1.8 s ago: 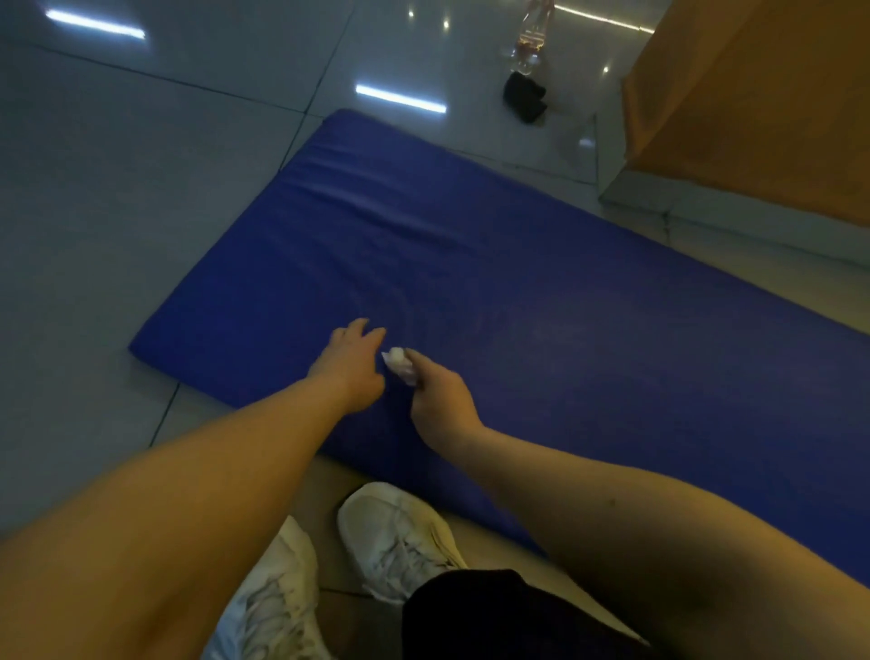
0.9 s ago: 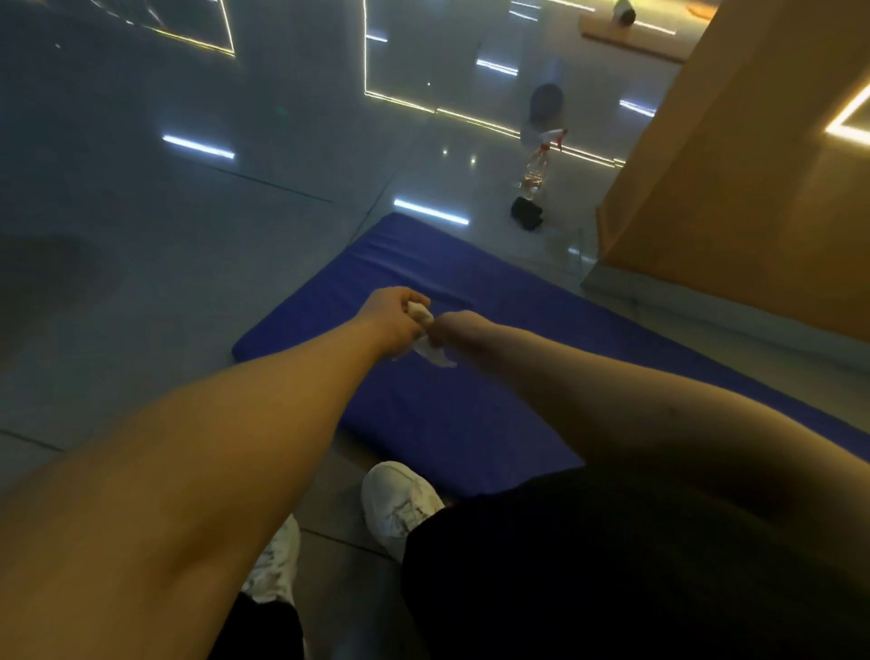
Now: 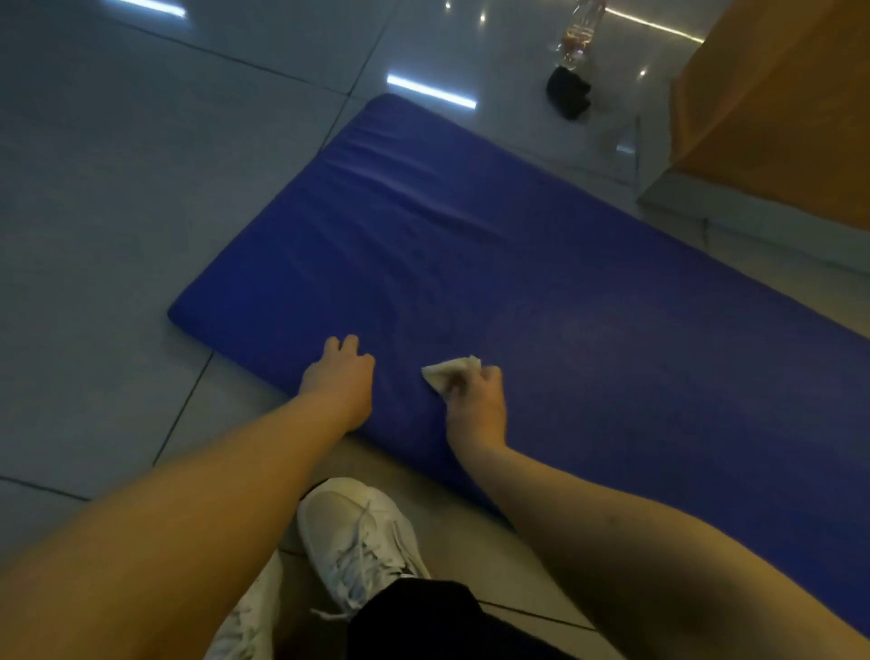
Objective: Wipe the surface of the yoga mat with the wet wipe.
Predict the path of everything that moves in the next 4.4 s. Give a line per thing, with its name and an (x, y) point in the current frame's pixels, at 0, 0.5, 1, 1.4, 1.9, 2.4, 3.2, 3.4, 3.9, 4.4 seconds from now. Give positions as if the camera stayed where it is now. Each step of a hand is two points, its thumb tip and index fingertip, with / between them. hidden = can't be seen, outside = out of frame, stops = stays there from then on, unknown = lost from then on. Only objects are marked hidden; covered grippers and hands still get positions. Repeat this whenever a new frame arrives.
white wet wipe: (451, 373) (519, 384) (404, 361) (514, 405) (438, 423) (352, 407) (361, 375) (428, 369) (436, 326) (508, 313)
left hand: (364, 386)/(366, 362) (366, 395)/(369, 364) (362, 393)/(371, 355) (364, 408)/(370, 352) (347, 403)/(367, 353) (342, 394)/(357, 361) (353, 379)/(361, 360) (350, 366)/(358, 360) (370, 337)/(374, 328) (365, 330)/(366, 323)
right hand: (455, 387)/(453, 378) (523, 399)/(518, 393) (412, 374)/(407, 368) (520, 422)/(517, 413) (448, 444)/(440, 443) (366, 420)/(355, 420) (368, 387)/(361, 380) (445, 399)/(433, 390) (443, 355)/(428, 353) (517, 341)/(511, 319)

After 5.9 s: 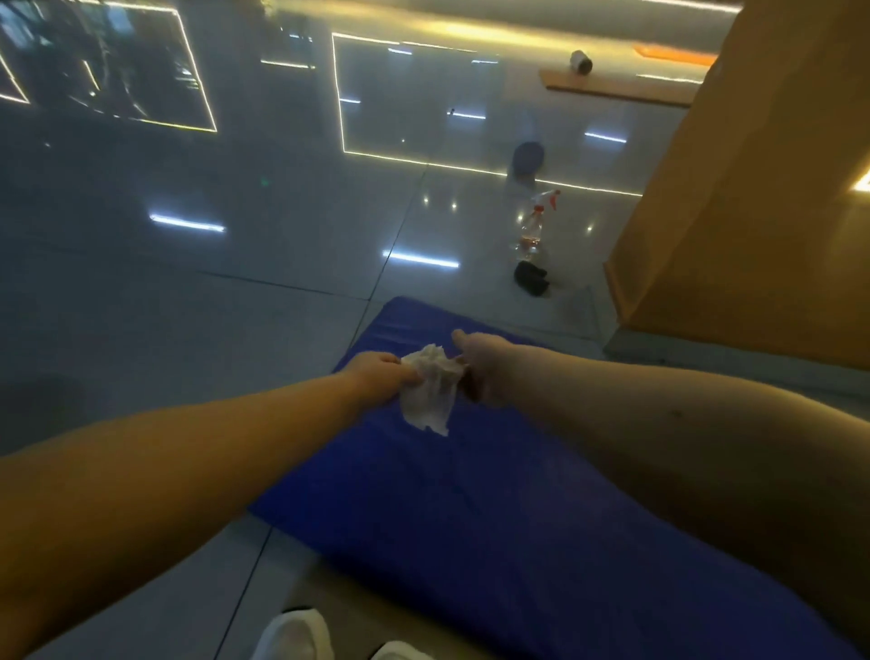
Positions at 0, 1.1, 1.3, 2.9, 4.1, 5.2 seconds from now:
white wet wipe: (430, 388) (470, 441) (455, 456) (540, 360) (486, 328) (490, 330)
left hand: (420, 380)/(412, 381) (476, 425)/(458, 424) (455, 435)/(440, 432) (445, 414)/(435, 366) stops
right hand: (446, 337)/(442, 366) (481, 453)/(483, 394) (457, 460)/(467, 452) (545, 357)/(540, 361) (470, 347)/(483, 328) (493, 333)/(491, 335)

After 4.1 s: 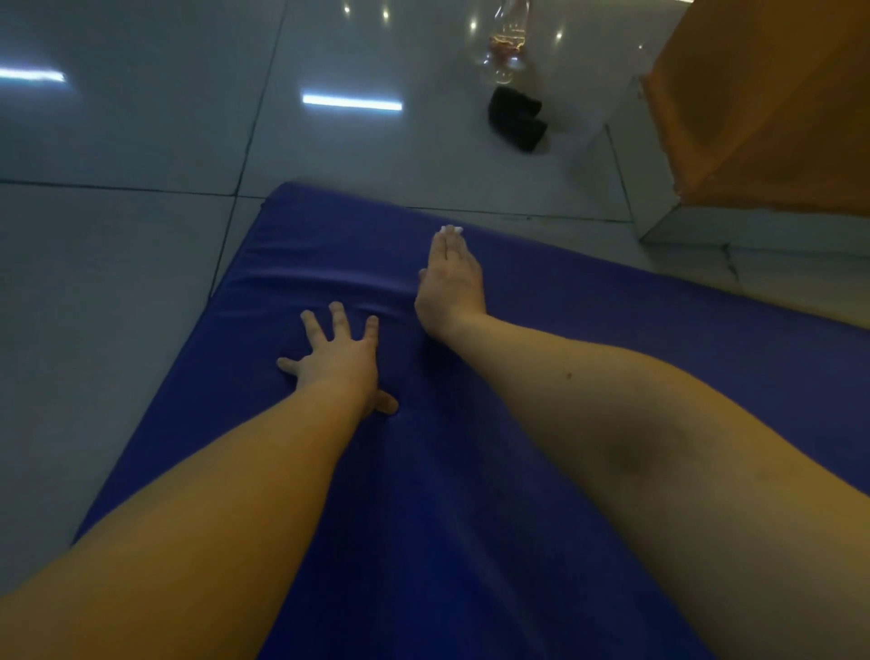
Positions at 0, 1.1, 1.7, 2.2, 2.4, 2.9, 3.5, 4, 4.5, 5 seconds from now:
white wet wipe: (451, 231) (459, 230) (556, 255) (472, 265) (541, 272) (441, 285) (376, 293) (541, 328) (450, 314) (299, 300)
left hand: (398, 407)/(372, 312) (397, 406)/(373, 311) (398, 406)/(373, 308) (395, 406)/(372, 309) (398, 407)/(373, 309) (398, 405)/(372, 308) (395, 400)/(372, 310) (299, 452)/(310, 348) (285, 457)/(310, 351) (283, 457)/(309, 354)
right hand: (427, 271)/(447, 230) (465, 237)/(461, 238) (553, 269)/(559, 259) (483, 277)/(475, 269) (541, 281)/(541, 280) (442, 286)/(447, 301) (375, 301)/(373, 308) (539, 330)/(540, 330) (445, 325)/(456, 329) (310, 324)/(296, 322)

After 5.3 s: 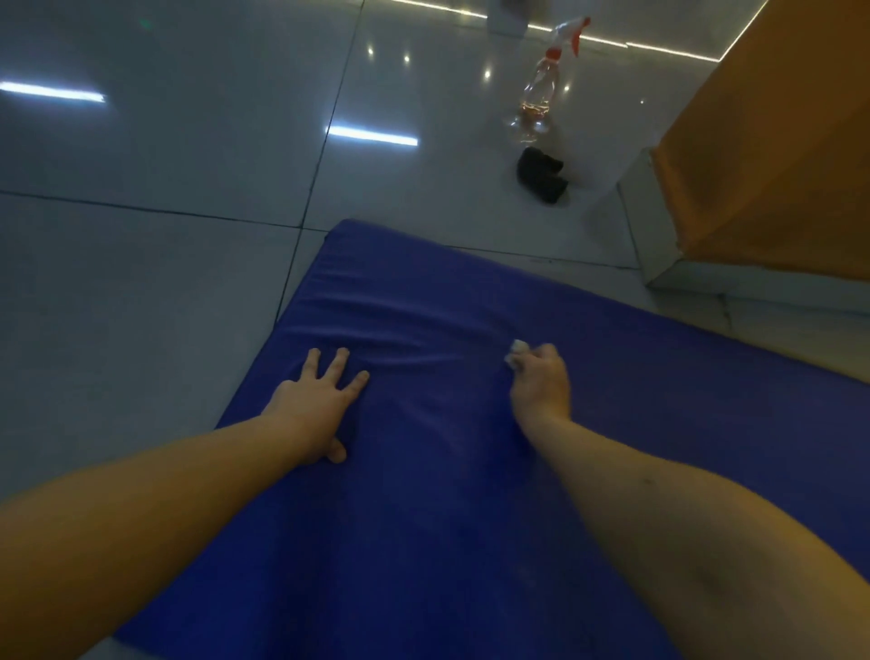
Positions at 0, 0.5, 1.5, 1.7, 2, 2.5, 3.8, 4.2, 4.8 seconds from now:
white wet wipe: (517, 352) (393, 373) (526, 431) (516, 433) (367, 437) (481, 477) (465, 538) (383, 536) (308, 650)
left hand: (345, 455)/(371, 365) (344, 457)/(367, 364) (309, 500)/(336, 447) (301, 534)/(328, 476) (281, 611)/(313, 541) (280, 622)/(309, 554) (268, 623)/(298, 562) (264, 635)/(292, 569) (304, 651)/(292, 638)
right hand: (508, 360)/(514, 373) (393, 402)/(386, 376) (511, 449)/(517, 454) (499, 453)/(500, 442) (375, 471)/(371, 436) (466, 481)/(463, 494) (465, 545)/(462, 553) (382, 546)/(379, 547) (329, 626)/(332, 589)

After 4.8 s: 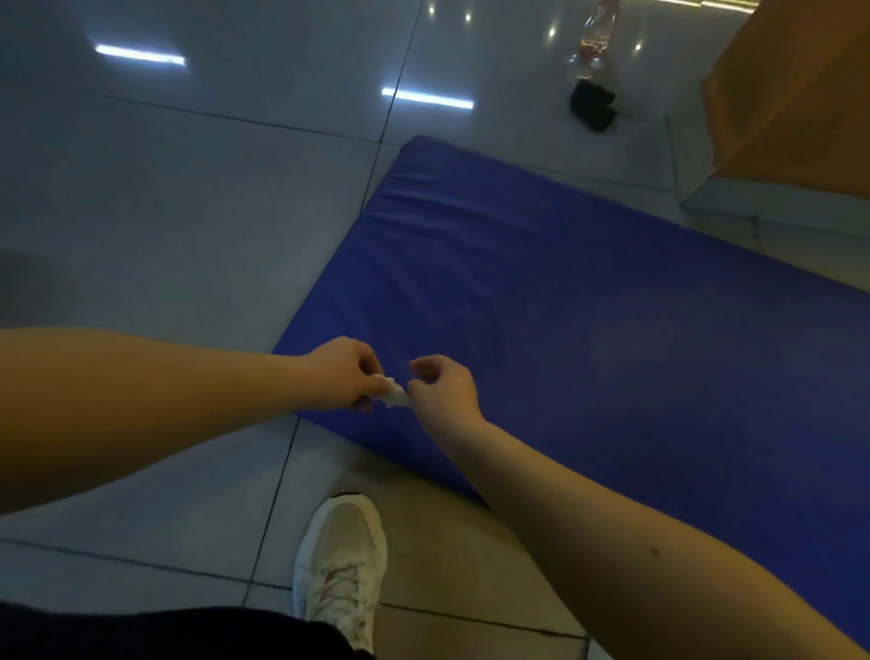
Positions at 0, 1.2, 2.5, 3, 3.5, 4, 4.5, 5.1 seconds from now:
white wet wipe: (393, 392) (462, 313) (441, 439) (491, 402) (393, 378) (436, 460) (290, 371) hidden
left hand: (392, 387)/(383, 384) (352, 422)/(362, 397) (387, 422)/(380, 363) (387, 423)/(380, 364) (387, 422)/(381, 362) (389, 420)/(381, 360) (267, 387)/(261, 372) (252, 393)/(257, 378)
right hand: (407, 381)/(409, 364) (476, 310)/(478, 309) (441, 445)/(446, 455) (493, 402)/(493, 415) (402, 379)/(402, 388) (435, 458)/(442, 466) (296, 369)/(299, 372) (284, 397)/(282, 400)

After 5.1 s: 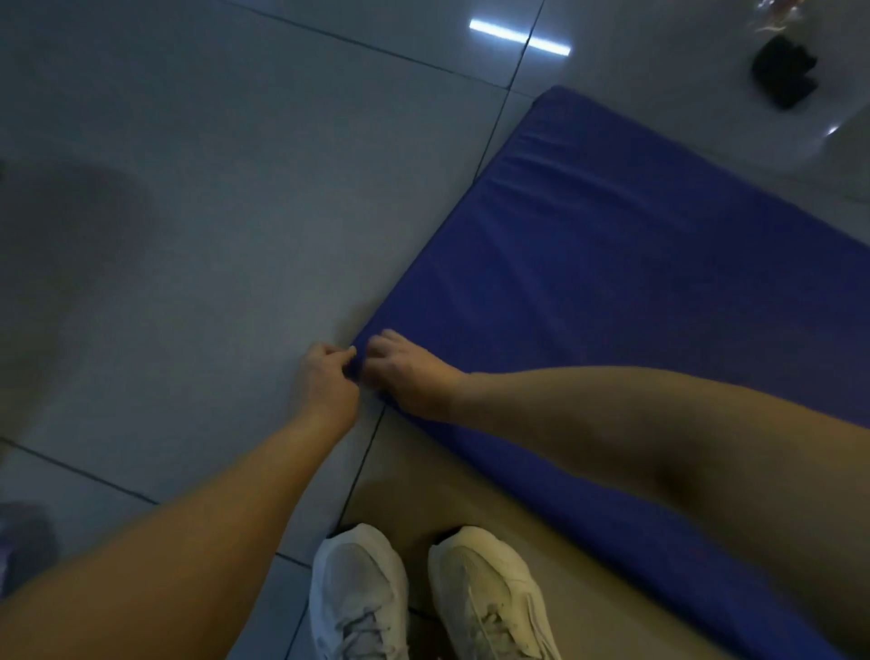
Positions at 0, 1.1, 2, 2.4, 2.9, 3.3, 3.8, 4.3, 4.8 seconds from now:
white wet wipe: hidden (468, 290) (454, 397) (466, 385) (457, 395) (509, 333) (474, 210) (417, 176) (387, 69)
left hand: (344, 371)/(348, 354) (367, 367)/(351, 366) (455, 363)/(448, 356) (447, 364)/(444, 369) (466, 369)/(462, 365) (492, 332)/(480, 246) (433, 222)/(418, 225) (385, 173)/(376, 171) (379, 63)/(368, 70)
right hand: (377, 383)/(375, 386) (477, 296)/(470, 305) (455, 350)/(463, 353) (494, 353)/(501, 354) (463, 386)/(463, 362) (507, 317)/(516, 309) (521, 190)/(518, 203) (424, 185)/(438, 188) (390, 69)/(367, 70)

